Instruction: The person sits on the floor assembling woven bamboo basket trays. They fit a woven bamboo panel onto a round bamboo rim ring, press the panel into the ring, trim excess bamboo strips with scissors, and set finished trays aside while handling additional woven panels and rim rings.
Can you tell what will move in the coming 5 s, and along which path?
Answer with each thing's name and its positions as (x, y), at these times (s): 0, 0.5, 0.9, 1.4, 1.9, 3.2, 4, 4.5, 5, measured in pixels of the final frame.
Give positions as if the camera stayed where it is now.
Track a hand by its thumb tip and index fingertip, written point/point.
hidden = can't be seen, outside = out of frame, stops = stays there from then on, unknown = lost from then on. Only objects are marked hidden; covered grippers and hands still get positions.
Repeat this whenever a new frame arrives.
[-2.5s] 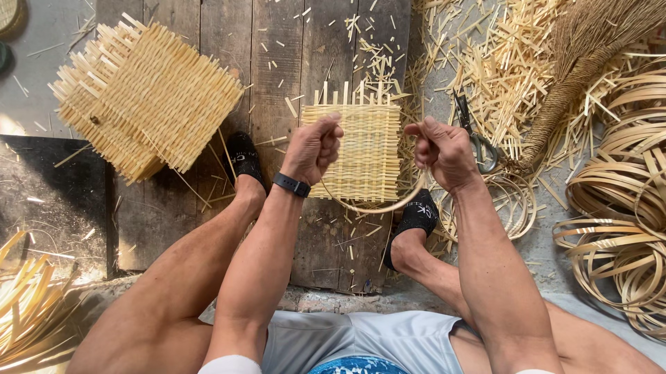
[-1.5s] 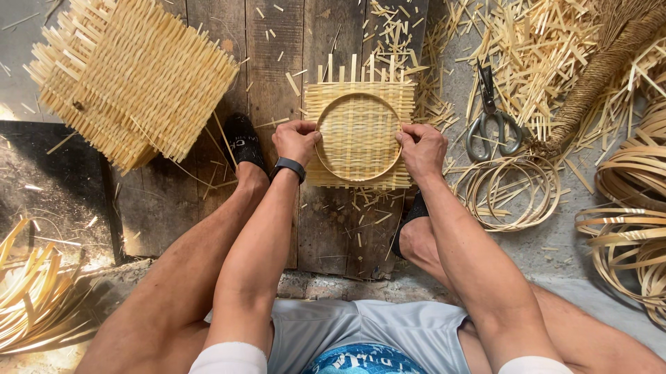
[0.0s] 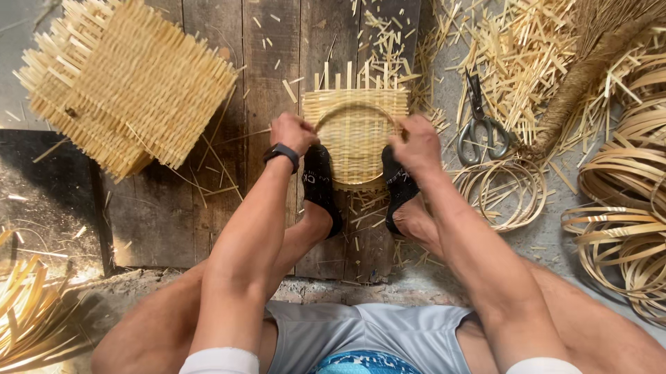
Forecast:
woven bamboo panel: (356, 130) (369, 133) (357, 147) (355, 147) (358, 132) (378, 138) (377, 144) stops
bamboo rim ring: (356, 143) (363, 143) (357, 144) (355, 146) (361, 136) (376, 141) (378, 145) stops
round wooden mold: hidden hidden hidden hidden (362, 134) (376, 140) (378, 144) stops
large metal scissors: (480, 125) (480, 125) (480, 125) (480, 125) (480, 125) (424, 165) (430, 149) (429, 157) (428, 143)
left hand: (313, 130)/(313, 125) (354, 102)/(356, 99) (354, 99)/(352, 102) (364, 121)/(354, 105) (352, 172)/(364, 163) (396, 162)/(369, 119) (391, 171)/(381, 119) (394, 172)/(382, 121) (388, 177)/(382, 122)
right hand: (386, 139)/(393, 124) (336, 176)/(335, 139) (362, 101)/(363, 94) (432, 77)/(423, 80) (453, 165)/(452, 161) (417, 181)/(437, 180) (427, 160)/(452, 149) (422, 169)/(446, 160) (433, 151)/(450, 151)

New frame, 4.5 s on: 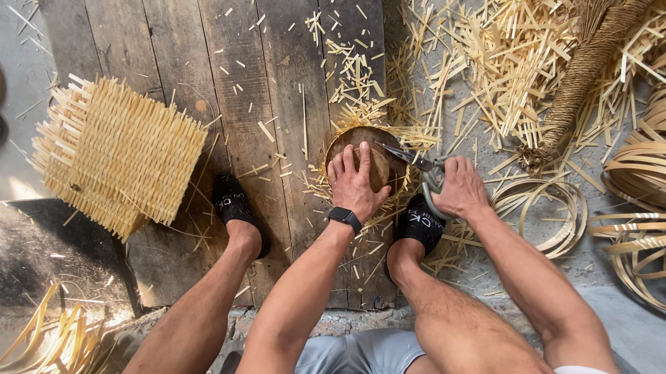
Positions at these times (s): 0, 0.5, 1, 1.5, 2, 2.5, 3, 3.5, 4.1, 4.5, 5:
woven bamboo panel: (366, 163) (366, 163) (366, 167) (368, 171) (366, 172) (359, 172) stops
round wooden mold: (365, 164) (366, 166) (366, 172) (369, 175) (367, 174) (360, 174) stops
large metal scissors: (425, 168) (421, 153) (418, 150) (419, 151) (418, 152) (420, 155) (422, 152) (422, 151) (421, 152) (427, 152) (416, 155)
left hand: (386, 189)/(363, 140) (382, 195)/(364, 141) (361, 194)/(385, 148) (370, 202)/(379, 155) (375, 197)/(364, 150) (370, 198)/(366, 151) (381, 199)/(358, 148) (374, 202)/(369, 153) (381, 196)/(358, 150) (375, 204)/(375, 156) (375, 209)/(385, 162)
right hand: (419, 181)/(445, 169) (429, 161)/(448, 158) (432, 150)/(443, 149) (430, 152)/(446, 150) (435, 154)/(446, 154) (441, 147)/(447, 152) (438, 153)/(446, 150) (440, 144)/(450, 155) (438, 149)/(447, 158) (440, 164)/(456, 150) (412, 165)/(442, 146)

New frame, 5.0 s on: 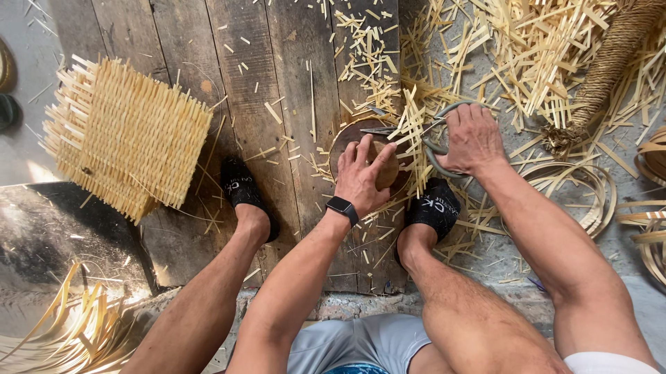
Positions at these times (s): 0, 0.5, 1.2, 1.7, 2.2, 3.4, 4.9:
round wooden mold: (370, 159) (370, 160) (372, 163) (378, 169) (375, 167) (377, 157) (402, 158)
large metal scissors: (429, 135) (443, 141) (497, 99) (511, 95) stops
left hand: (385, 193)/(396, 143) (371, 196)/(394, 154) (382, 201)/(393, 151) (373, 116)/(363, 119) (335, 135)/(332, 137) (355, 179)/(348, 157) (374, 136)/(377, 136)
right hand: (425, 145)/(458, 125) (456, 132)/(471, 136) (484, 118)/(518, 103) (399, 147)/(403, 139) (407, 169)/(412, 166) (407, 164)/(414, 150) (450, 150)/(414, 141)

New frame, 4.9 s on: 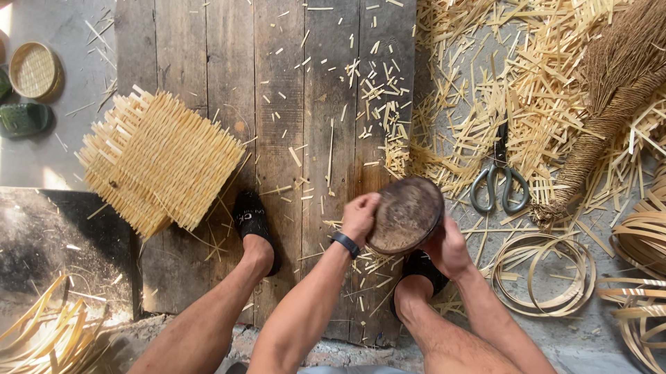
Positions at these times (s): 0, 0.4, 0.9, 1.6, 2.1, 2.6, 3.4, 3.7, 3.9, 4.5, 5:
round wooden mold: (405, 215) (365, 200) (366, 197) (366, 196) hidden hidden hidden hidden hidden hidden hidden
woven bamboo panel: (177, 158) (177, 158) (169, 146) (148, 121) (368, 197) (365, 199) (367, 207) stops
bamboo rim ring: hidden hidden hidden hidden hidden hidden hidden (422, 246) (439, 283) (420, 334) (371, 202)
left hand: (380, 193)/(382, 193) (275, 173)/(265, 152) (201, 170)/(202, 164) (193, 149)/(184, 138) (364, 230)/(355, 201) (330, 202)/(316, 187) (358, 186)/(360, 179) (382, 192)/(391, 191) (389, 220)/(399, 223) (361, 200)/(363, 252) (285, 159)/(322, 169)
right hand: (449, 214)/(417, 201) (389, 212)/(387, 216) (403, 214)/(397, 220) (421, 207)/(411, 209) (402, 203)/(406, 196) (403, 208)/(414, 198) (522, 292)/(515, 281) (485, 283)/(477, 257) (450, 251)/(459, 231) (378, 275)/(382, 268) (358, 276)/(374, 274)

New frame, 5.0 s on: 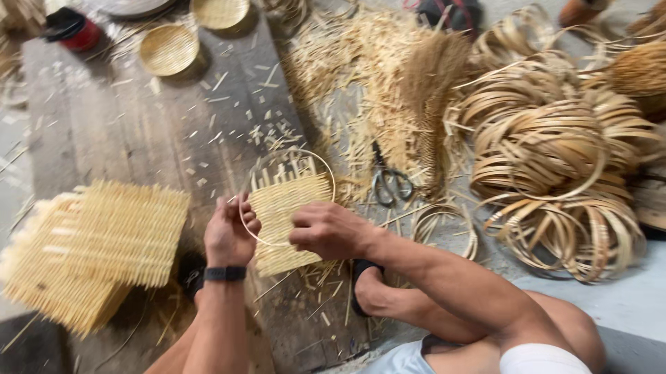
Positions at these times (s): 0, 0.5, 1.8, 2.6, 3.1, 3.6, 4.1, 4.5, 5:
woven bamboo panel: (291, 218) (291, 218) (291, 218) (291, 218) (291, 218) (302, 205) (297, 222) (297, 225) (307, 198)
bamboo rim ring: (287, 197) (302, 217) (296, 220) (297, 228) (296, 232) (302, 231) (297, 234) (297, 235) (303, 201)
left hand: (215, 193)/(246, 192) (243, 191)/(246, 205) (265, 223)/(260, 222) (268, 232)/(262, 228) (268, 235)/(263, 232) (285, 202)/(288, 197) (284, 200)/(287, 199) (283, 196)/(284, 200) (302, 218)/(293, 201)
right hand: (293, 248)/(302, 240) (319, 169)/(324, 191) (322, 204)/(322, 197) (320, 205)/(322, 199) (320, 211)/(322, 212) (287, 262)/(279, 232) (291, 203)/(292, 195) (291, 194)/(297, 204) (403, 184)/(412, 191)

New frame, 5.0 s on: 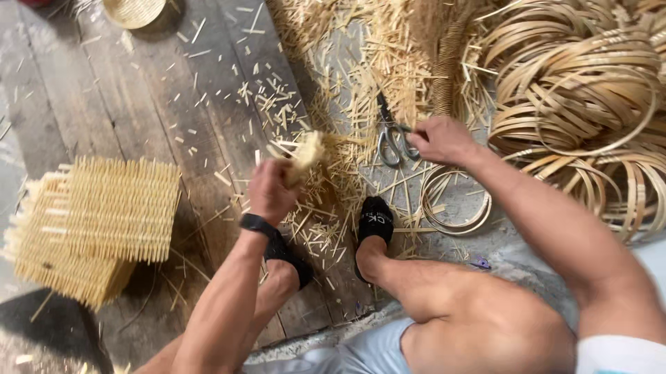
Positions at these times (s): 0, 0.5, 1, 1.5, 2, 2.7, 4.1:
large metal scissors: (392, 132) (390, 131) (404, 181) (359, 182) (366, 173) (351, 164) (347, 164)
woven bamboo panel: (299, 161) (301, 182) (302, 174) (306, 178) (308, 179) (307, 184) (299, 182)
bamboo rim ring: (299, 163) (306, 189) (307, 181) (309, 184) (311, 185) (310, 189) (302, 187)
left hand: (300, 181)/(288, 164) (317, 211)/(300, 170) (328, 200)/(314, 164) (331, 197)/(288, 169) (327, 206)/(301, 163) (309, 217)/(317, 168) (320, 207)/(303, 167)
right hand: (411, 139)/(421, 146) (388, 157)/(402, 136) (391, 190)/(407, 194) (361, 192)/(380, 189) (372, 173)/(384, 171) (365, 159)/(367, 155) (363, 161)/(367, 160)

